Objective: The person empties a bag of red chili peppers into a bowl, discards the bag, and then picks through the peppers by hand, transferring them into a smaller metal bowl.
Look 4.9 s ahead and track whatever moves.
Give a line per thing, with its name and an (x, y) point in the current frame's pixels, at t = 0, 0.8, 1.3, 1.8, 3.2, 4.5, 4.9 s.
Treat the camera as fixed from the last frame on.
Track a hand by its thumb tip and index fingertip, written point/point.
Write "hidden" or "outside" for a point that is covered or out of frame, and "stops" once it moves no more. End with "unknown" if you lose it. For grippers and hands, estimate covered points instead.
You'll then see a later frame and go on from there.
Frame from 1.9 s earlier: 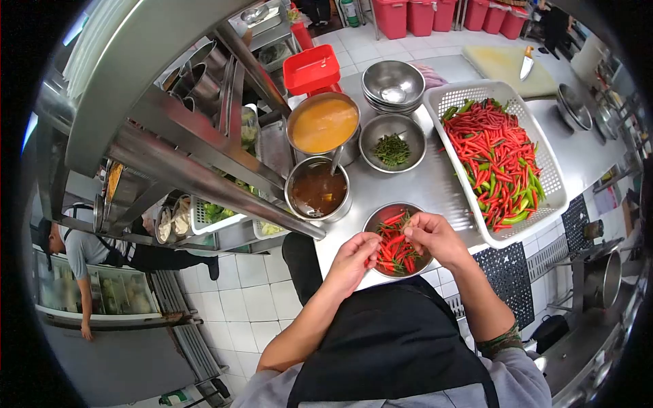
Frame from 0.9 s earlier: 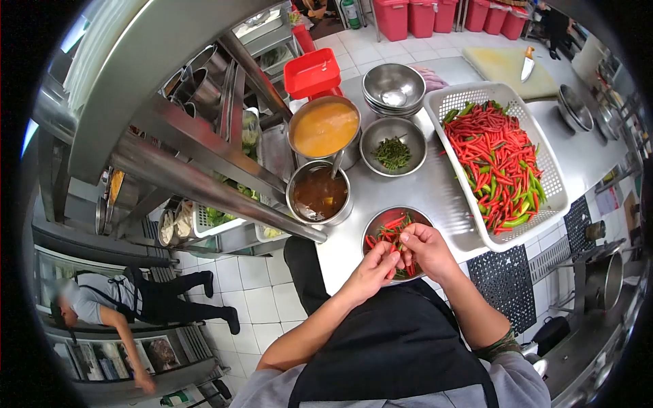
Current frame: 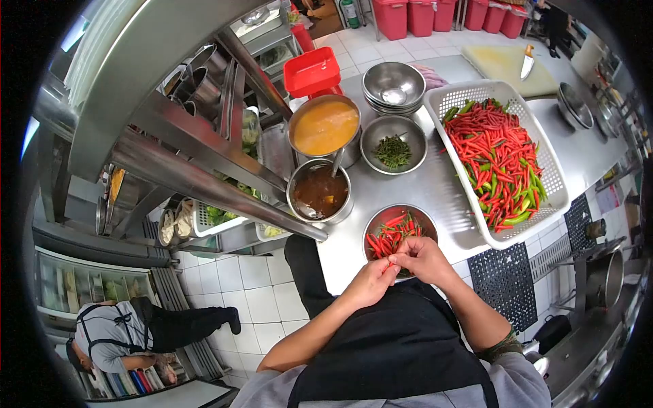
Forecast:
handful of red chili peppers: (391, 269) (366, 279) (382, 277) (378, 283) (382, 270) (365, 276) (372, 253)
left hand: (396, 266)/(396, 271) (363, 253)/(375, 266) (394, 253)/(400, 263) (389, 264)/(389, 282) (388, 246)/(394, 251) (368, 251)/(374, 263) (388, 247)/(391, 252)
right hand: (393, 257)/(399, 259) (390, 246)/(392, 240) (403, 255)/(401, 251) (396, 264)/(398, 266) (398, 266)/(400, 263) (408, 251)/(409, 249) (413, 257)/(415, 254)

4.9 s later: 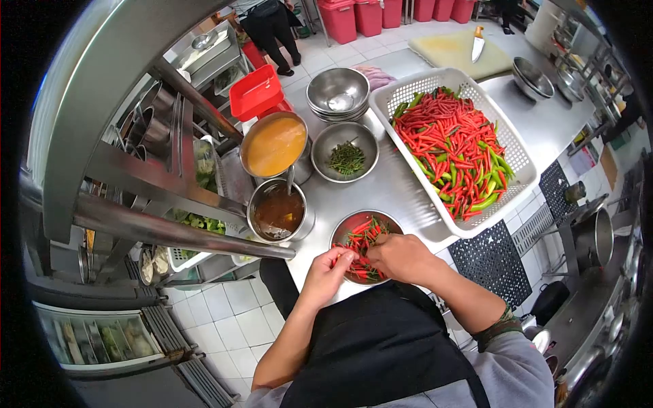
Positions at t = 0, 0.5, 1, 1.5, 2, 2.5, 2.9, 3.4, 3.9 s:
handful of red chili peppers: (336, 264) (362, 286) (337, 292) (335, 292) (346, 285) (343, 284) (363, 294) (342, 303) (329, 292)
left hand: (350, 256)/(355, 261) (369, 277)/(369, 285) (344, 273)/(349, 281) (334, 270)/(346, 279) (350, 261)/(361, 269) (345, 261)/(356, 268) (370, 281)/(376, 289) (351, 283)/(360, 289) (330, 269)/(342, 273)
right hand: (377, 262)/(379, 259) (378, 276)/(378, 272) (366, 247)/(369, 241) (345, 244)/(349, 240) (367, 255)/(368, 250) (355, 273)/(353, 268) (372, 271)/(373, 273) (370, 247)/(368, 243) (359, 247)/(362, 246)

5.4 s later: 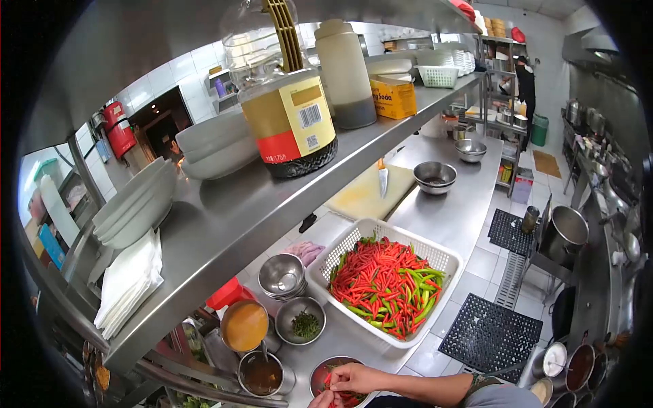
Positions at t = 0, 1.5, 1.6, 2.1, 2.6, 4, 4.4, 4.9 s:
handful of red chili peppers: (333, 402) outside outside (338, 405) (345, 406) (329, 399) (332, 400) (320, 399)
left hand: (329, 391)/(337, 396) (326, 400)/(334, 402) (323, 400)/(330, 402) (334, 391)/(344, 394) (346, 399)/(354, 405) (339, 395)/(343, 399) (340, 397)/(348, 402) (332, 393)/(335, 397)
right hand: (331, 388)/(333, 389) (325, 380)/(324, 376) (322, 378)/(322, 374) (327, 385)/(332, 385) (339, 389)/(346, 389) (344, 369)/(340, 367) (338, 380)/(334, 375) (345, 392)/(350, 387)

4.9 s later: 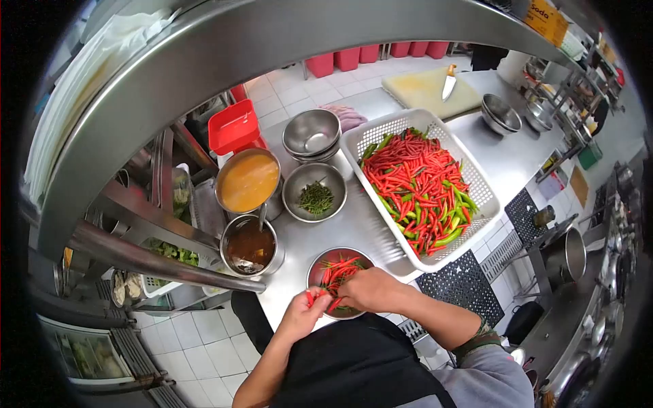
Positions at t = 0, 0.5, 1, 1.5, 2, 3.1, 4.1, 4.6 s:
handful of red chili peppers: (311, 300) (319, 315) (313, 318) (306, 311) (318, 292) hidden hidden hidden
left hand: (328, 297)/(328, 303) (329, 301)/(331, 314) (322, 308)/(323, 317) (316, 301)/(319, 308) (331, 288)/(335, 293) (398, 198)/(390, 193) (320, 302)/(319, 290) (315, 308)/(320, 300)
right hand: (344, 301)/(351, 296) (344, 303)/(342, 300) (349, 278)/(348, 274) (328, 280)/(324, 276) (337, 286)/(342, 286) (357, 296)/(354, 290) (324, 296)/(327, 297) (329, 283)/(326, 277)

